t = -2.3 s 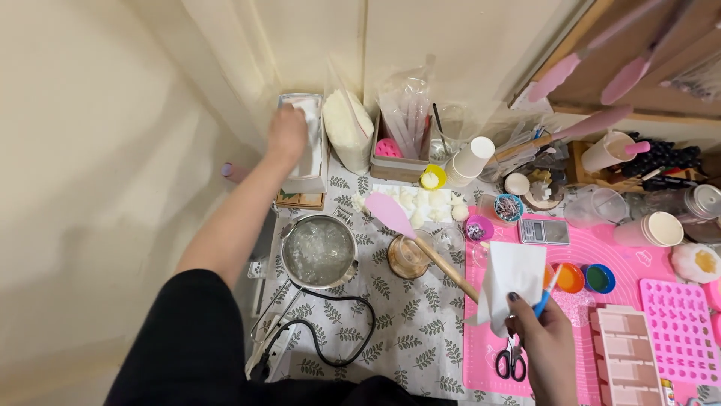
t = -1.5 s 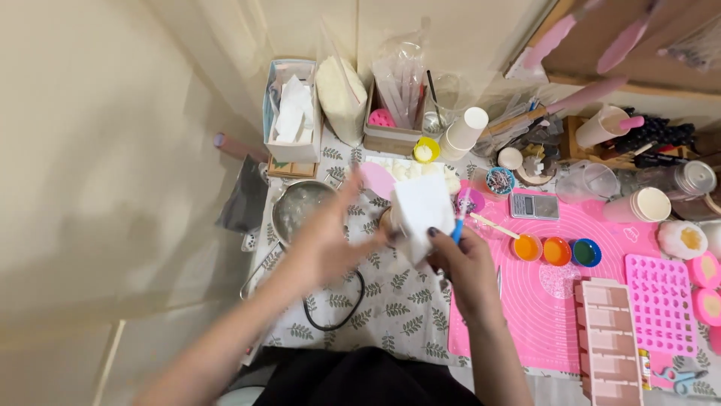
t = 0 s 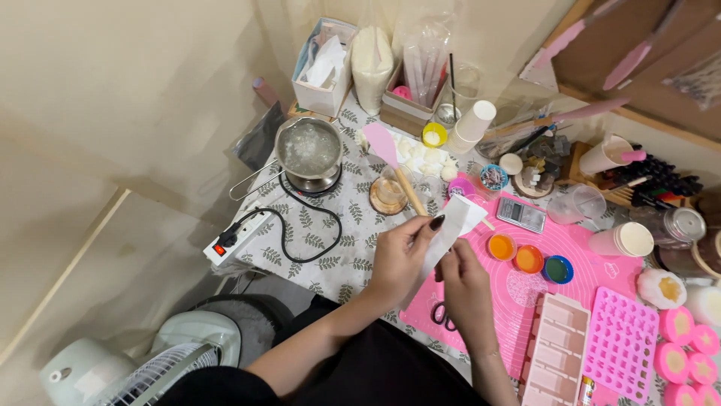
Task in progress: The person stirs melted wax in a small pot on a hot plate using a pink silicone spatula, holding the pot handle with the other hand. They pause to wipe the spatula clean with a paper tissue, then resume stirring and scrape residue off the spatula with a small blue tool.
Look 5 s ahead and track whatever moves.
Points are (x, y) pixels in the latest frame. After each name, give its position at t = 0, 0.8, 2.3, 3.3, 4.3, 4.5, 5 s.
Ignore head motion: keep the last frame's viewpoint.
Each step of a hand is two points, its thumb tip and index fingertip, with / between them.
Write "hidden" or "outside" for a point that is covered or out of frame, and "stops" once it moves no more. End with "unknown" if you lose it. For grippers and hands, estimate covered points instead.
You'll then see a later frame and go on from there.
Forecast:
white paper tissue: (448, 233) (446, 240) (418, 243) (423, 247) (461, 268) (462, 282) (461, 329)
small blue tool with white tip: hidden hidden (439, 262) (479, 280) (490, 278) (494, 281) (502, 310)
left hand: (432, 227)/(435, 226) (429, 235)/(428, 237) (420, 237)/(420, 244) (410, 219)/(419, 231) (435, 267)/(435, 233) (445, 285)/(436, 232) (440, 292)/(450, 280)
right hand: (446, 254)/(439, 251) (434, 264)/(429, 252) (434, 263)/(439, 253) (472, 275)/(474, 263) (475, 283)/(471, 280) (477, 286)/(473, 281) (487, 309)/(477, 311)

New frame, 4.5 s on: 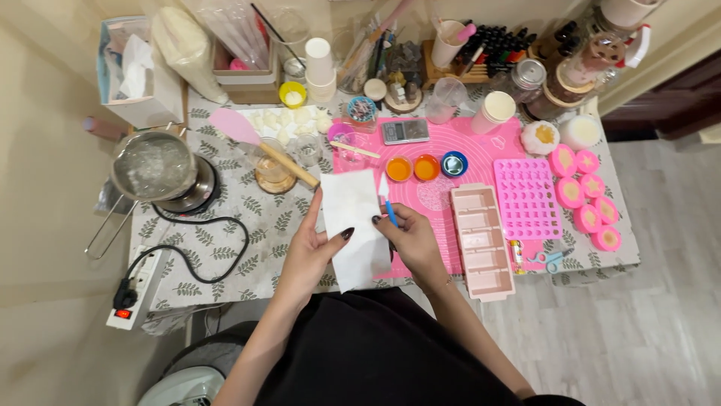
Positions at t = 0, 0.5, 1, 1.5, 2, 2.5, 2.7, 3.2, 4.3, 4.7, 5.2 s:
white paper tissue: (355, 226) (370, 268) (347, 263) (336, 246) (347, 263) (305, 264) (321, 244) (325, 238) stops
small blue tool with white tip: (390, 210) (403, 232) (385, 234) (368, 222) (356, 222) (392, 230) (387, 218) (384, 136) (317, 148) (318, 142) (318, 142)
left hand: (345, 236)/(322, 191) (349, 244)/(355, 228) (322, 242)/(333, 230) (319, 241)/(330, 238) (335, 253)/(342, 262) (293, 262)/(295, 256) (306, 246)/(304, 239) (292, 270)/(279, 262) (207, 258)/(194, 235) (212, 237)/(227, 247) (200, 266)/(191, 251)
right hand: (377, 221)/(374, 219) (391, 238)/(384, 244) (372, 248)/(375, 246) (372, 220)/(354, 218) (360, 217)/(345, 212) (396, 238)/(383, 225) (393, 231)/(388, 218) (399, 139)/(394, 132) (324, 143)/(311, 132) (363, 168)/(384, 138) (298, 194)/(299, 162)

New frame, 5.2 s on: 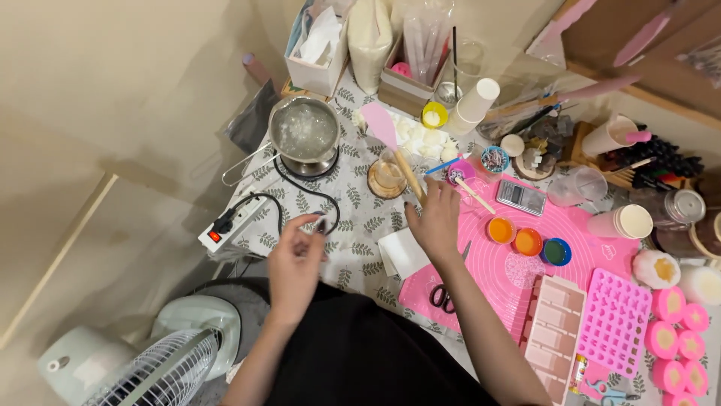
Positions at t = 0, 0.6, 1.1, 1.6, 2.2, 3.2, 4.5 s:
small blue tool with white tip: (445, 165) (445, 165) (445, 165) (445, 165) (445, 165) (433, 163) (380, 136)
pink silicone spatula with wooden handle: (399, 156) (379, 144) (306, 152) (274, 139) (297, 147) (265, 132) (297, 114)
left hand: (322, 238)/(319, 221) (274, 185)/(281, 184) (316, 193)/(334, 191) (289, 180)/(305, 186) (306, 187)/(317, 186) (259, 169)/(273, 169) (279, 180)/(291, 181)
right hand: (411, 207)/(428, 180) (395, 205)/(405, 187) (324, 219)/(335, 198) (315, 214)/(314, 193) (329, 226)/(327, 208) (420, 163)/(423, 157) (340, 144)/(342, 136)

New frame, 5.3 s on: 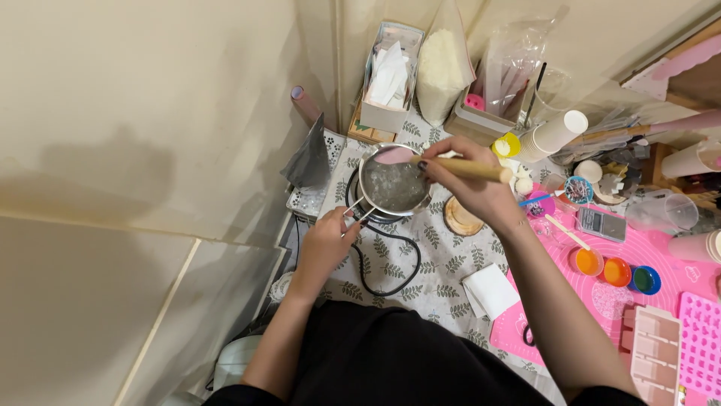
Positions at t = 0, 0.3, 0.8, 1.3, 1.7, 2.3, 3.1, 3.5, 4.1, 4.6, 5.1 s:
pink silicone spatula with wooden handle: (430, 164) (426, 162) (436, 158) (416, 151) (421, 148) (418, 147) (447, 150) (451, 157) (456, 154) (436, 149) (446, 168)
right hand: (428, 168)/(429, 160) (430, 165)/(430, 159) (444, 160)/(441, 157) (416, 149)/(416, 149) (421, 146)/(421, 146) (413, 146)/(417, 145) (436, 128)/(442, 145) (444, 142)/(453, 155) (443, 141)/(455, 156) (418, 144)/(428, 147) (441, 152)/(448, 166)

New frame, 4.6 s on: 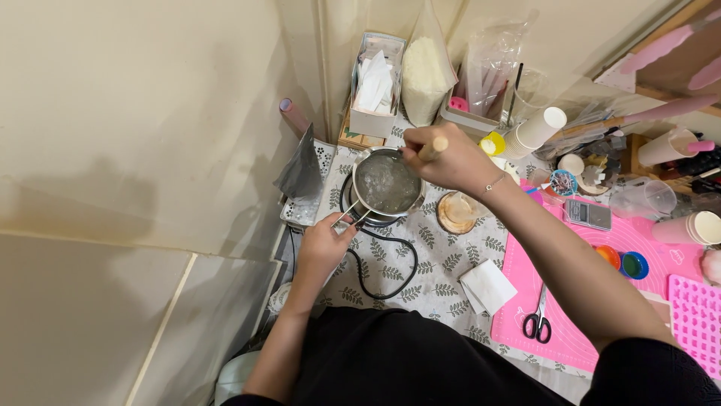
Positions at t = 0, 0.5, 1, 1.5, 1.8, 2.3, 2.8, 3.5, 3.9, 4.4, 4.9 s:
pink silicone spatula with wooden handle: (424, 155) (435, 172) (435, 189) (418, 195) (411, 203) (364, 173) (353, 147) (394, 122) (421, 132) (441, 154) (445, 157)
left hand: (355, 228)/(350, 223) (357, 231)/(353, 225) (361, 231)/(357, 227) (360, 234)/(355, 235) (358, 235)/(352, 236) (359, 236)/(352, 237) (362, 233)/(348, 239) stops
right hand: (406, 151)/(416, 154) (428, 157)/(437, 170) (429, 177)/(424, 192) (407, 189)/(409, 199) (404, 215)/(400, 211) (360, 185)/(360, 181) (348, 156)/(349, 154) (381, 125)/(390, 123) (409, 134)/(418, 134) (429, 153)/(443, 158) (435, 150)/(446, 157)

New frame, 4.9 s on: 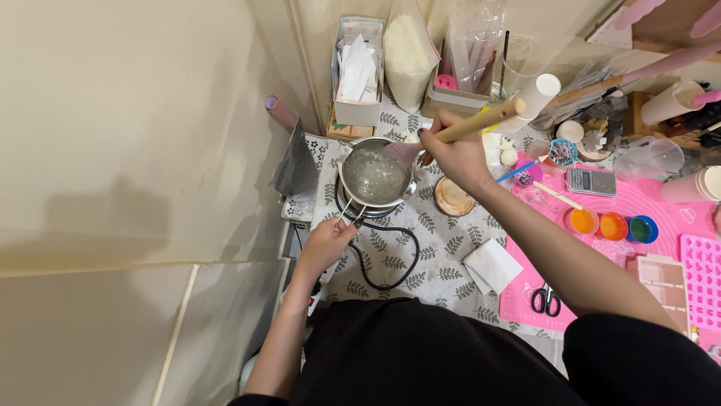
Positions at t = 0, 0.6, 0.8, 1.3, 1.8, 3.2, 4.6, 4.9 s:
pink silicone spatula with wooden handle: (434, 140) (421, 151) (419, 151) (398, 129) (389, 120) (418, 138) (430, 129) (445, 133)
left hand: (357, 227)/(345, 238) (356, 229)/(342, 241) (356, 229)/(343, 241) (357, 227)/(343, 240) (357, 227)/(343, 238) (356, 224)/(349, 224) (357, 225)/(348, 232) (358, 226)/(349, 233)
right hand: (422, 134)/(435, 140) (409, 146)/(423, 153) (408, 145)/(424, 150) (383, 124)/(397, 128) (374, 114)/(389, 117) (400, 127)/(408, 138) (419, 116)/(419, 131) (438, 117)/(438, 130)

